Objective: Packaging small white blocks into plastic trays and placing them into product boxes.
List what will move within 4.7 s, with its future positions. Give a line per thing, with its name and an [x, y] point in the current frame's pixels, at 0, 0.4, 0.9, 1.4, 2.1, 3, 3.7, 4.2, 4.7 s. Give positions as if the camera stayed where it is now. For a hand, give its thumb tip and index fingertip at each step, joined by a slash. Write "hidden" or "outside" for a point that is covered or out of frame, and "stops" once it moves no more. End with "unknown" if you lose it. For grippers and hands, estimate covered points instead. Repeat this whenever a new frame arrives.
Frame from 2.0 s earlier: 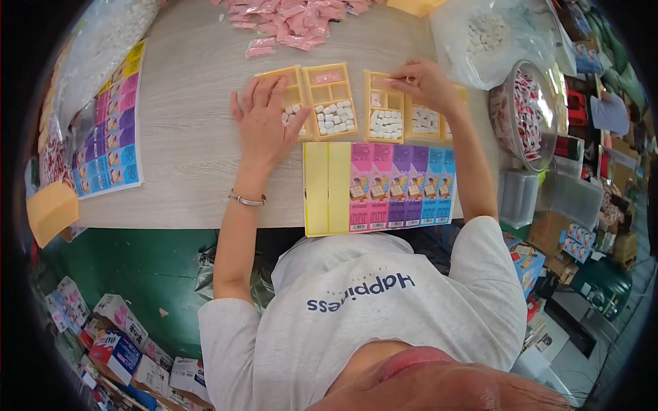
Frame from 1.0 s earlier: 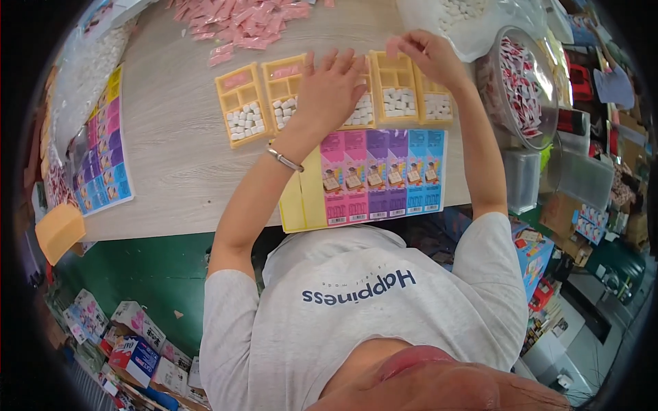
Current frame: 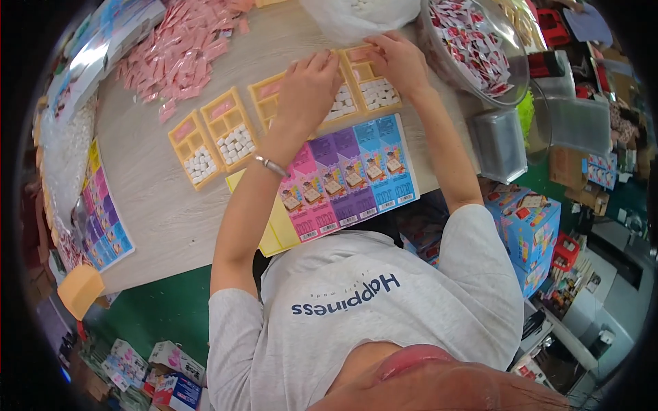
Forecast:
small lime-green plastic stick: hidden hidden hidden [418, 114] [322, 59] hidden hidden hidden hidden
left hand: [340, 79]/[334, 63] [341, 102]/[333, 62] [369, 133]/[362, 86] [413, 131]/[409, 120] [311, 62]/[308, 60] [257, 93]/[259, 85] [246, 140]/[245, 130] [351, 133]/[350, 118] [176, 134]/[177, 130]
right hand: [368, 50]/[366, 43] [531, 101]/[536, 102] [531, 102]/[529, 102] [417, 128]/[410, 123] [372, 53]/[369, 47] [436, 54]/[443, 35] [542, 118]/[545, 119] [356, 120]/[354, 123] [232, 98]/[230, 93]

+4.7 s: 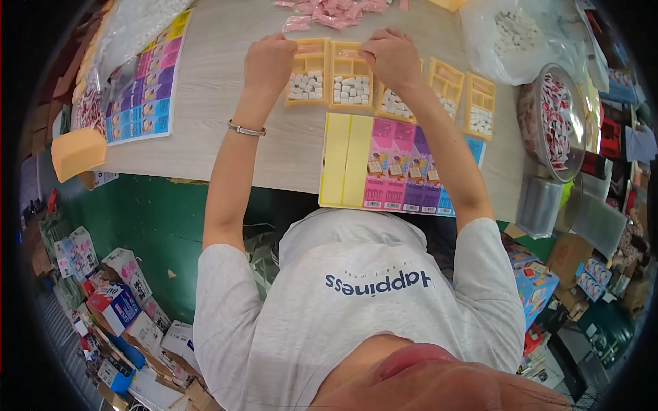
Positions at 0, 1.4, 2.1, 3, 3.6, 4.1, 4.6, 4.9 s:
red and white strawberry sachet: hidden hidden hidden hidden hidden hidden [465, 127] [422, 69]
red and white strawberry sachet: hidden hidden hidden hidden hidden hidden [438, 113] [369, 59]
left hand: [292, 47]/[294, 45] [390, 106]/[398, 70] [443, 105]/[452, 73] [435, 113]/[441, 62] [446, 113]/[450, 78] [460, 114]/[460, 76] [452, 122]/[452, 111] [358, 57]/[359, 58]
right hand: [365, 51]/[364, 46] [556, 103]/[561, 100] [533, 103]/[531, 98] [454, 78]/[456, 72] [548, 124]/[553, 123] [551, 109]/[557, 116] [451, 131]/[452, 125] [420, 70]/[411, 66]

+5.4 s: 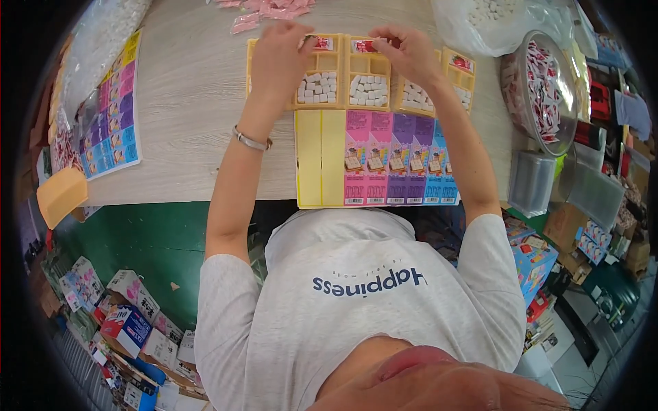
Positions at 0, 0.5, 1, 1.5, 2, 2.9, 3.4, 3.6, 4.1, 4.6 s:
red and white strawberry sachet: [366, 46] [380, 44] stops
red and white strawberry sachet: hidden hidden hidden hidden [281, 57] [273, 46] stops
clear plastic lid: hidden hidden hidden hidden hidden hidden hidden hidden [530, 177] [468, 153]
left hand: [317, 46]/[309, 35] [338, 85]/[323, 43] [338, 79]/[326, 41] [348, 81]/[337, 44] [275, 59]/[277, 56] [333, 163]/[323, 126] [320, 153]/[309, 116] [358, 150]/[356, 114] [375, 158]/[380, 127] [460, 176]/[464, 155]
right hand: [373, 42]/[375, 40] [502, 36]/[502, 34] [532, 56]/[534, 57] [559, 65]/[553, 66] [358, 83]/[350, 71] [381, 173]/[381, 147] [538, 183]/[539, 181] [534, 183]/[533, 181] [534, 179]/[530, 180] [503, 182]/[490, 185]

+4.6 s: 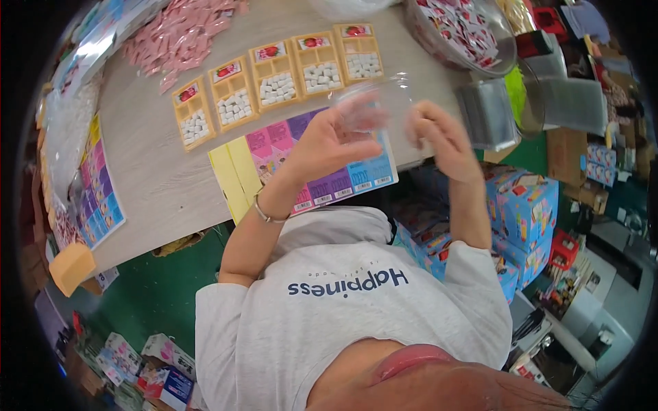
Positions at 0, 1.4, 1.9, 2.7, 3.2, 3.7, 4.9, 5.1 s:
clear plastic lid: [372, 105] [323, 112] [357, 52] [355, 51] [375, 58] stops
clear plastic lid: hidden hidden hidden hidden hidden [483, 113] [331, 61] [331, 61]
left hand: [372, 131]/[372, 110] [320, 101]/[310, 73] [330, 41]/[280, 23] [342, 62]/[324, 34] [373, 72]/[359, 36] [367, 89]/[360, 53] [312, 79]/[296, 48] [309, 75]/[284, 43]
right hand: [427, 118]/[417, 129] [337, 119]/[333, 119] [378, 43]/[377, 53] [344, 47]/[357, 19] [443, 63]/[457, 41] [492, 115]/[488, 118] [423, 90]/[429, 79] [491, 123]/[496, 115]

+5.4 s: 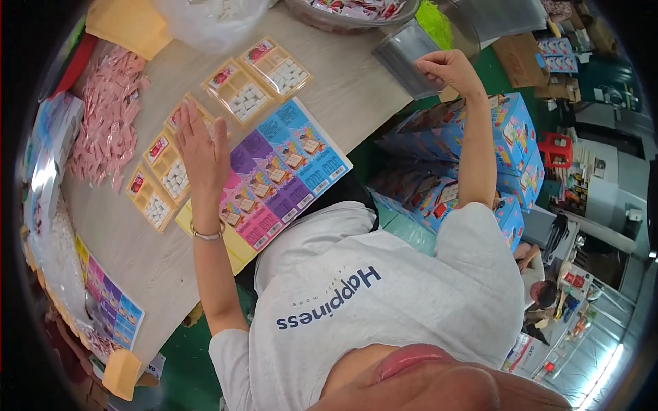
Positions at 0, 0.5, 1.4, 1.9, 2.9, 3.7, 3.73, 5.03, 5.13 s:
pink label sticker: [234, 217] [234, 217] [234, 217] [234, 217] [234, 217] [234, 217] [234, 217] [150, 189] [151, 187]
clear plastic lid: [409, 60] [343, 91] [199, 123] stops
clear plastic lid: hidden hidden hidden [408, 59] [152, 201] stops
left hand: [223, 118]/[189, 102] [274, 161]/[250, 129] [196, 150]/[164, 141] [198, 154]/[180, 131] [144, 196]/[125, 204] [204, 203]/[203, 205] [204, 202]/[204, 205] [140, 204]/[143, 206] [141, 201]/[143, 205]
right hand: [418, 63]/[418, 65] [359, 87]/[349, 94] [413, 56]/[414, 47] [417, 58]/[416, 61] [189, 173]/[186, 164] [222, 199]/[205, 198] [223, 198]/[205, 198] [154, 178]/[158, 163] [154, 176]/[159, 160]

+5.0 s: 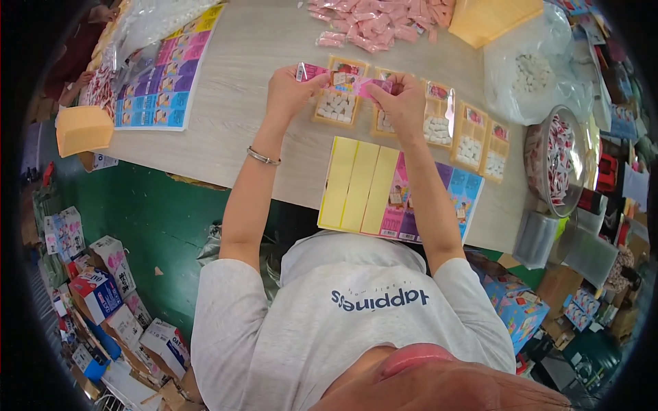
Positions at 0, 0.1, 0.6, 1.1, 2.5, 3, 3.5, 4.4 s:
yellow tray of white blocks: [341, 92] [341, 92] [346, 96] [357, 120] [392, 209] [271, 117] stops
pink label sticker: [345, 81] [346, 80] [349, 83] [355, 113] [403, 200] [272, 107] stops
red and white strawberry sachet: [349, 69] [349, 69] [353, 72] [358, 86] hidden [277, 94] stops
clear plastic lid: [341, 92] [341, 92] [346, 96] [357, 120] hidden [271, 117] stops
left hand: [328, 76]/[321, 79] [329, 75]/[322, 78] [339, 85]/[327, 86] [337, 114]/[348, 104] [386, 219]/[396, 207] [271, 104]/[257, 85] [386, 157]/[385, 147] [393, 161]/[387, 155]
right hand: [369, 85]/[384, 84] [369, 84]/[385, 83] [361, 88]/[383, 77] [386, 106]/[384, 88] [399, 217]/[406, 206] [476, 192]/[474, 184] [404, 164]/[406, 154] [405, 168]/[404, 157]

